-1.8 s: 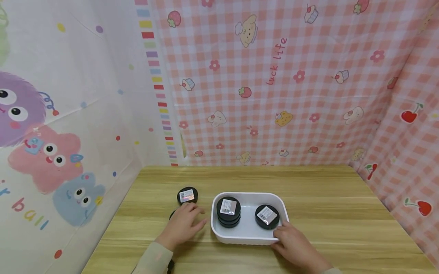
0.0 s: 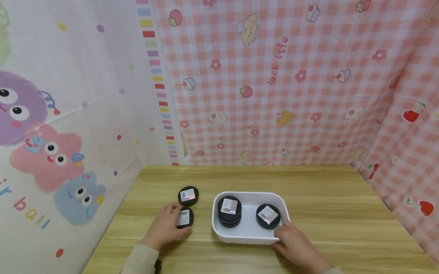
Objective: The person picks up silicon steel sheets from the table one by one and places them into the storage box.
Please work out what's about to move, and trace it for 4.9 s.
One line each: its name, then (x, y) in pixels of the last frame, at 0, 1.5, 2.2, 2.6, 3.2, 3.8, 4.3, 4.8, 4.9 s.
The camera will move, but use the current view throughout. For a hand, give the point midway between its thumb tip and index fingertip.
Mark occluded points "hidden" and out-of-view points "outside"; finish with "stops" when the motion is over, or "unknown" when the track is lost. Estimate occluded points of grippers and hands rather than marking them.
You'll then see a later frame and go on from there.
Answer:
black round sheet with barcode label: (184, 218) (184, 217) (185, 217) (186, 218) (191, 218) (193, 217) (196, 214) (203, 212) (205, 212)
left hand: (188, 213) (186, 214) (187, 214) (187, 216) (192, 215) (193, 213) (197, 209) (202, 207) (203, 208)

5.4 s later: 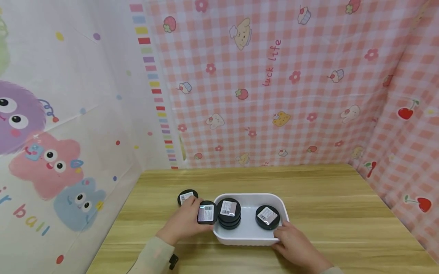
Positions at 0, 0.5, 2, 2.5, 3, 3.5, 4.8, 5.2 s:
black round sheet with barcode label: (206, 213) (211, 212) (225, 207) (230, 205) (236, 203) (245, 203) (262, 210) (265, 212)
left hand: (208, 211) (213, 211) (226, 203) (231, 202) (236, 201) (244, 202) (259, 208) (262, 210)

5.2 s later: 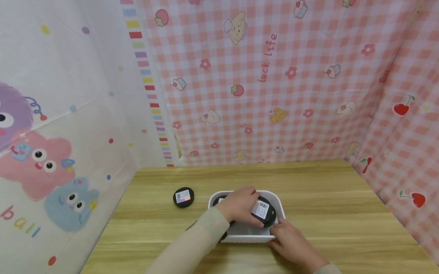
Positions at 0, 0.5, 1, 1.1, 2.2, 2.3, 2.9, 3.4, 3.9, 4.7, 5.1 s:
left hand: (258, 207) (260, 207) (260, 208) (259, 208) (260, 211) (260, 212) (257, 210) (255, 207) (252, 203) (243, 203) (239, 203)

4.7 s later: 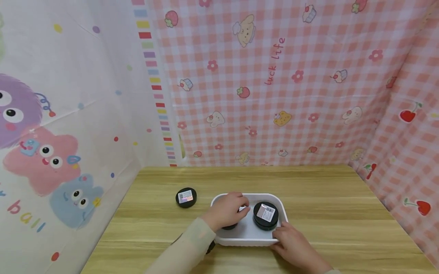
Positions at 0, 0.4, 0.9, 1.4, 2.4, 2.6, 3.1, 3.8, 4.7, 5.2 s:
left hand: (246, 205) (243, 205) (237, 204) (231, 202) (213, 198) (210, 197) (202, 197) (193, 196) stops

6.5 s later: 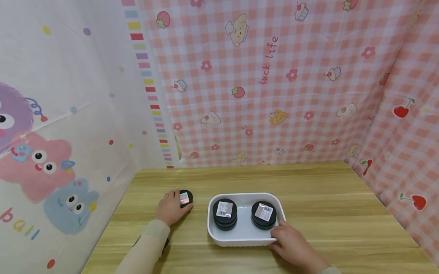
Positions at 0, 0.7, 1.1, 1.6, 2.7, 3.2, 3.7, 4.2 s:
black round sheet with barcode label: (184, 199) (181, 199) (185, 199) (191, 196) (210, 194) (218, 194) (227, 195) (233, 195)
left hand: (186, 195) (184, 196) (187, 195) (194, 192) (211, 190) (219, 190) (227, 192) (234, 191)

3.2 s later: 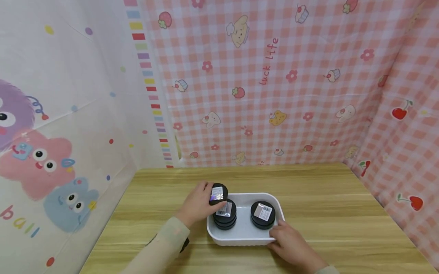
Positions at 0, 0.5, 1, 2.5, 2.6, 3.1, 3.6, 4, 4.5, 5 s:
black round sheet with barcode label: (217, 193) (227, 194) (233, 195) (253, 200) (254, 200) (260, 201) (263, 203) (263, 205) (264, 208) (264, 209)
left hand: (218, 190) (227, 191) (233, 191) (253, 198) (255, 198) (260, 199) (262, 201) (263, 203) (264, 206) (264, 207)

